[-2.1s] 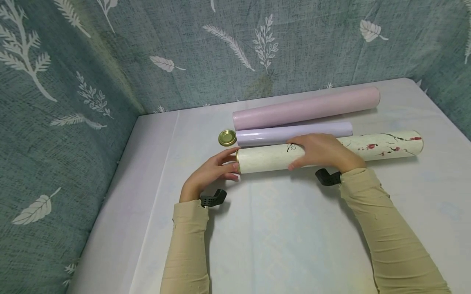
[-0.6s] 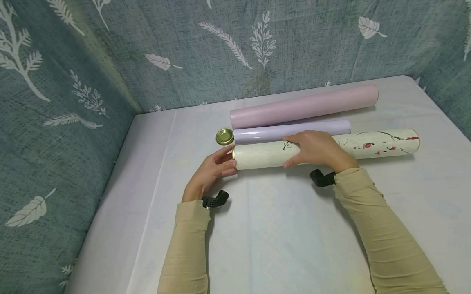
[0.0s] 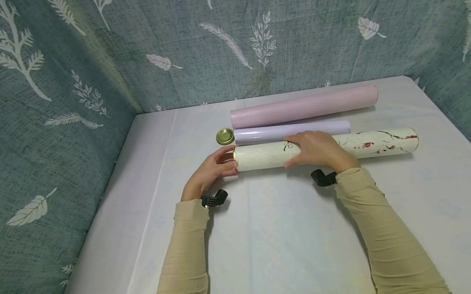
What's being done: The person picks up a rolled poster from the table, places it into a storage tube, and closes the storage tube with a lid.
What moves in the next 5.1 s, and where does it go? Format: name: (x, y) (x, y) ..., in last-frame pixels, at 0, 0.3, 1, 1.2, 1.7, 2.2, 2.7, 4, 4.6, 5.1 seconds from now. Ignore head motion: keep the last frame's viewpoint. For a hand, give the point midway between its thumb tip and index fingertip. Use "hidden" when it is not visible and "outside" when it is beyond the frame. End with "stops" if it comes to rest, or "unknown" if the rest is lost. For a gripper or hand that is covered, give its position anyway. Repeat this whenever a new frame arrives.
left hand: (232, 156) (231, 158) (233, 159) (232, 157) (229, 150) (225, 144) (228, 136) (233, 139) stops
right hand: (277, 154) (276, 154) (279, 157) (279, 157) (278, 153) (278, 150) (280, 147) (280, 114) (273, 105) (273, 113)

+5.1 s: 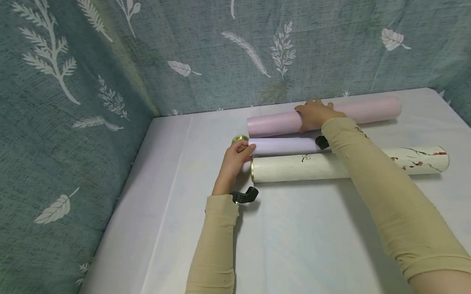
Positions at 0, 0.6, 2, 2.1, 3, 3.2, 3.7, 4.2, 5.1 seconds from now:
pink storage tube: (324, 117) (327, 112) (335, 131) (336, 131) (339, 133) stops
rolled lavender poster: (305, 145) (299, 142) (247, 140) (247, 140) (247, 144) (246, 144) (247, 144) (243, 142) (218, 139)
left hand: (248, 146) (239, 138) (210, 132) (208, 132) (198, 135) (201, 135) (210, 134) (212, 134) (205, 135)
right hand: (290, 121) (294, 115) (311, 132) stops

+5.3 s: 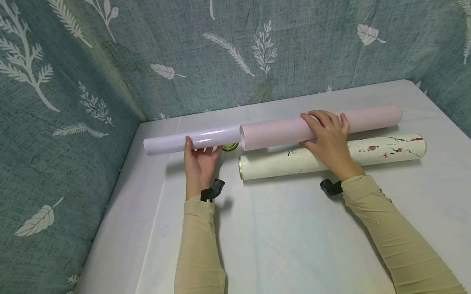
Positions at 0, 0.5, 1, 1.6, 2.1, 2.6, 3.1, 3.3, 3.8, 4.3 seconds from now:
left hand: (187, 136) (183, 136) (178, 138) (179, 139) (178, 138) (182, 137) (189, 136) (190, 135) (188, 134) (182, 134)

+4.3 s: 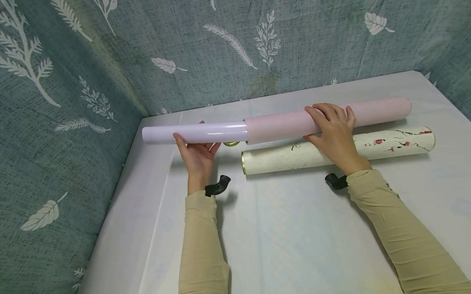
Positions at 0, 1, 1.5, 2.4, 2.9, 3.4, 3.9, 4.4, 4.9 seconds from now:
rolled lavender poster: (201, 133) (214, 131) (215, 131) (218, 130) (220, 130) (220, 131) (222, 130) (225, 131) (227, 130)
left hand: (184, 129) (188, 129) (185, 130) (170, 133) (166, 135) (165, 135) (165, 133) (167, 133) (169, 132)

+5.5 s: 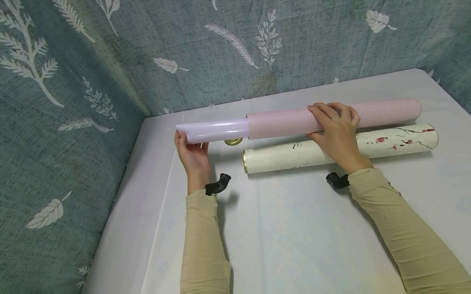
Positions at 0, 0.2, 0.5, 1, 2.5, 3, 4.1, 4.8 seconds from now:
left hand: (177, 129) (176, 129) (174, 129) (172, 127) (187, 128) (192, 126) (192, 126) (196, 124)

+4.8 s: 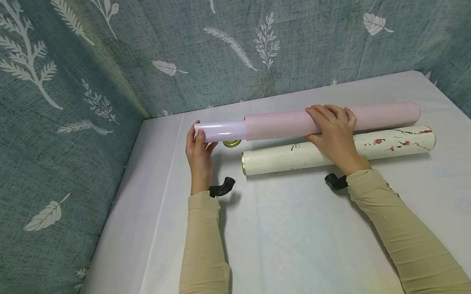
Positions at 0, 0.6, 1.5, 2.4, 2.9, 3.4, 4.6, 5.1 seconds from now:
left hand: (195, 126) (199, 126) (199, 125) (205, 126) (208, 126) (210, 127) (216, 127) (218, 126)

